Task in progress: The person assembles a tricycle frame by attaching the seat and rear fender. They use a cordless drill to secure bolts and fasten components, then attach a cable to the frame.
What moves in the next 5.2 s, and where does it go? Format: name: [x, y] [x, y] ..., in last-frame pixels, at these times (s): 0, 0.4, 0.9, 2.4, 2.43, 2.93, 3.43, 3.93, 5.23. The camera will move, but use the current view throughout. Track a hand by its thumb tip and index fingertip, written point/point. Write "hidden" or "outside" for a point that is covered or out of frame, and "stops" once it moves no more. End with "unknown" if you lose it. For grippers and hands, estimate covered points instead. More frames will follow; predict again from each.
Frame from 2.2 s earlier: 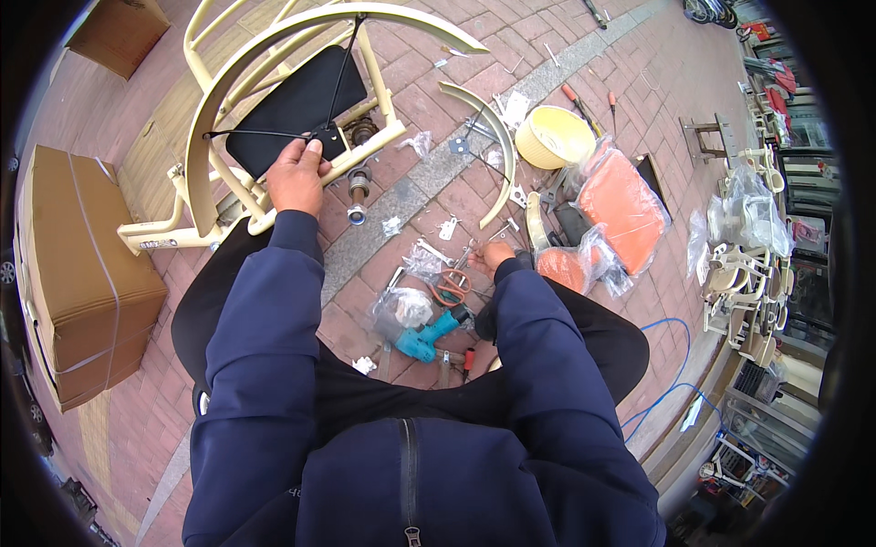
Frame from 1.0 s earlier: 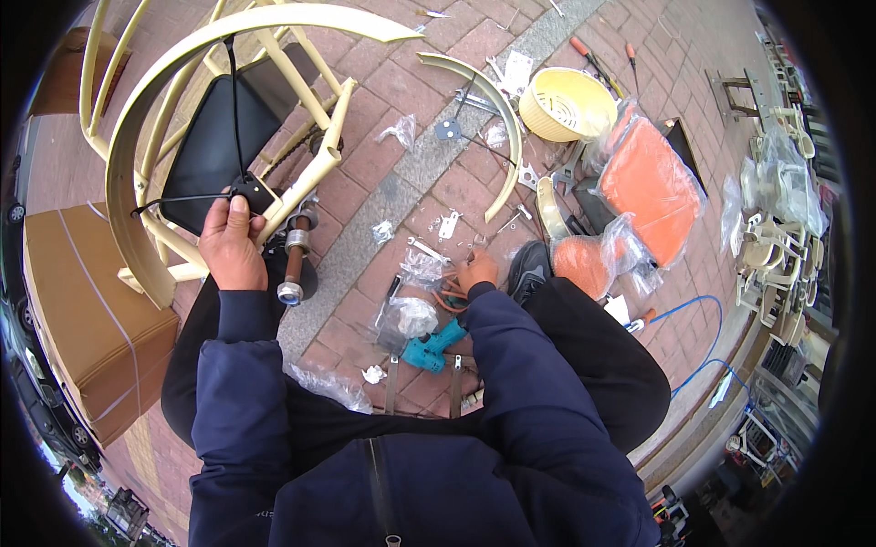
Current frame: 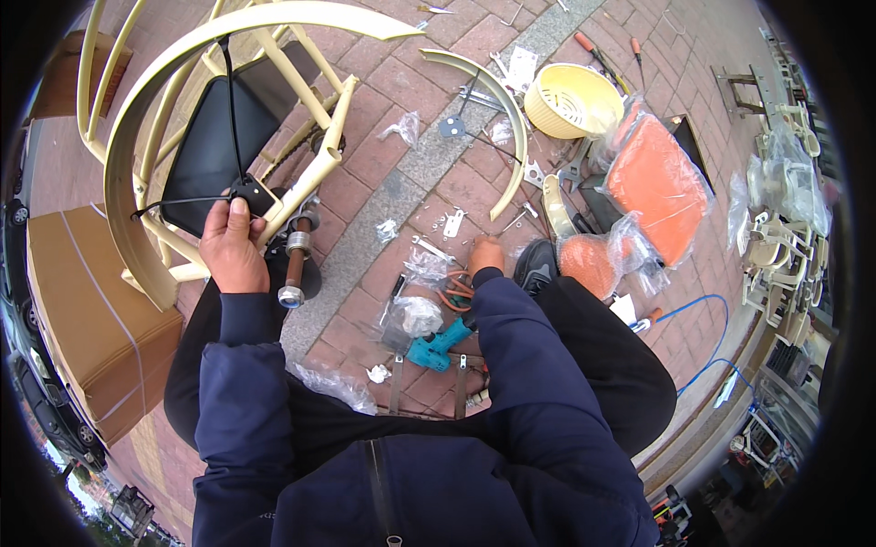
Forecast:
cream curved fender with black stays: [164, 62] [161, 66] [164, 65] [206, 63] [205, 64] [196, 68] [197, 71] [181, 73] [202, 71]
small silver bolt: hidden hidden hidden [486, 224] [482, 225] [409, 227] [376, 202] [375, 203] [310, 172]
left hand: [235, 198]/[238, 191] [237, 197]/[240, 189] [236, 197]/[239, 195] [276, 176]/[281, 171] [277, 175]/[282, 169] [283, 161]/[293, 167] [281, 160]/[289, 158] [274, 160]/[286, 164] [282, 164]/[290, 165]
right hand: [475, 245]/[475, 244] [490, 247]/[493, 245] [481, 242]/[478, 244] [493, 225]/[484, 215] [488, 226]/[478, 215] [416, 226]/[402, 211] [383, 187]/[368, 183] [376, 178]/[356, 182] [308, 157]/[313, 164]

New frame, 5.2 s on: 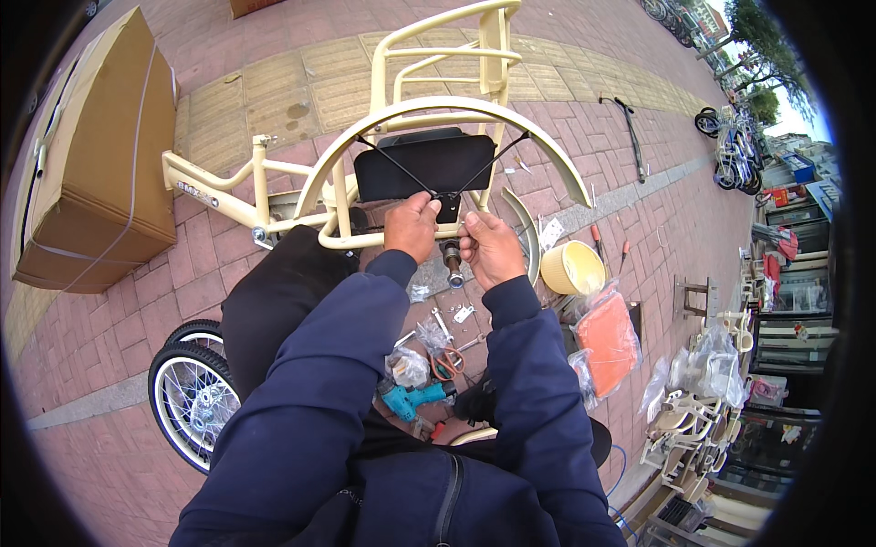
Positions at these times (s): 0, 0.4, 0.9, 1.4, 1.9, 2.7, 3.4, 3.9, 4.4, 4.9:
cream curved fender with black stays: [438, 104] [438, 104] [438, 105] [437, 106] [437, 107] [436, 100] [448, 108] [450, 113] stops
small silver bolt: [463, 222] [451, 215] [448, 208] [450, 209] [450, 211] [453, 205] [444, 209] hidden hidden hidden
left hand: [435, 203]/[433, 206] [436, 202]/[434, 204] [437, 205]/[435, 202] [438, 206]/[434, 202] [448, 215]/[440, 204] [448, 208]/[436, 204] [441, 210]/[426, 208] stops
right hand: [473, 214]/[464, 219] [458, 210]/[455, 208] [455, 210]/[460, 207] [454, 211]/[460, 207] [454, 208]/[461, 203] [493, 223]/[483, 210] [455, 207]/[451, 207] [444, 208]/[443, 217] [447, 216]/[444, 223] [448, 203]/[448, 206]

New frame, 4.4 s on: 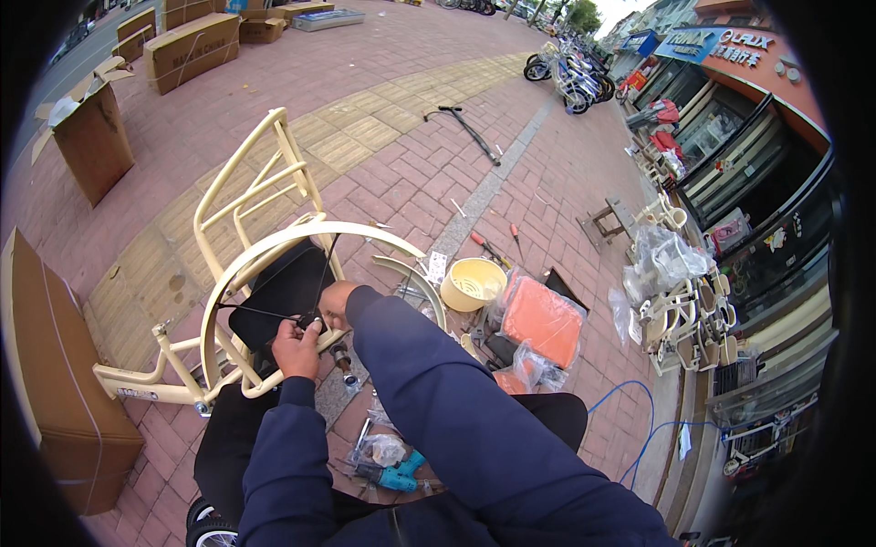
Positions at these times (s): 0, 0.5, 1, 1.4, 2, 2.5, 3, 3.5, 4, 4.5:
cream curved fender with black stays: [290, 234] [284, 235] [277, 235] stops
right hand: [329, 318]/[330, 325] [321, 308]/[322, 311] [321, 299]/[320, 305] [313, 305]/[315, 312] stops

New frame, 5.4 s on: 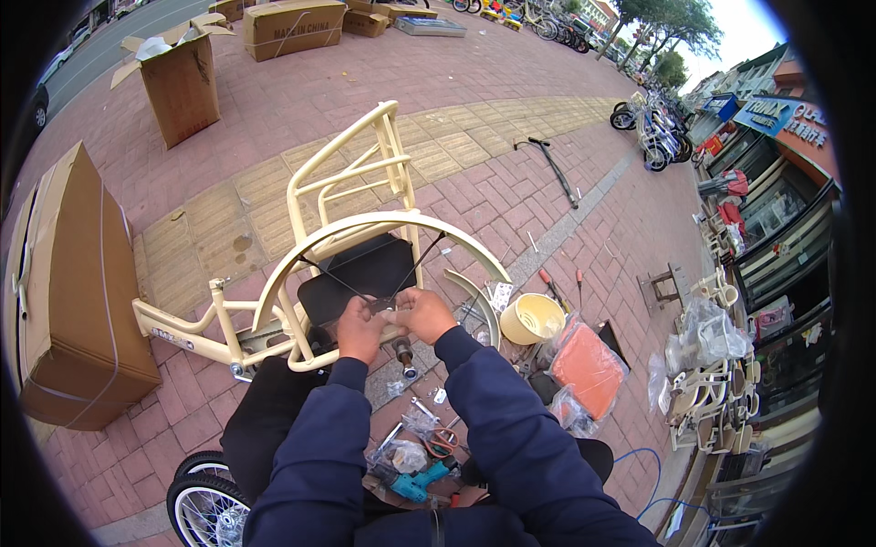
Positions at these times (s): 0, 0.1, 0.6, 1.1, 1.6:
cream curved fender with black stays: [361, 220] [362, 220] [353, 203] [344, 192] [339, 195]
left hand: [385, 314]/[376, 302] [385, 316]/[376, 302] [379, 305]/[368, 294] [363, 301]/[350, 291] [364, 304]/[351, 293]
right hand: [385, 316]/[394, 308] [386, 315]/[394, 309] [439, 319]/[435, 317] [409, 412]/[406, 409] [422, 485]/[420, 481]

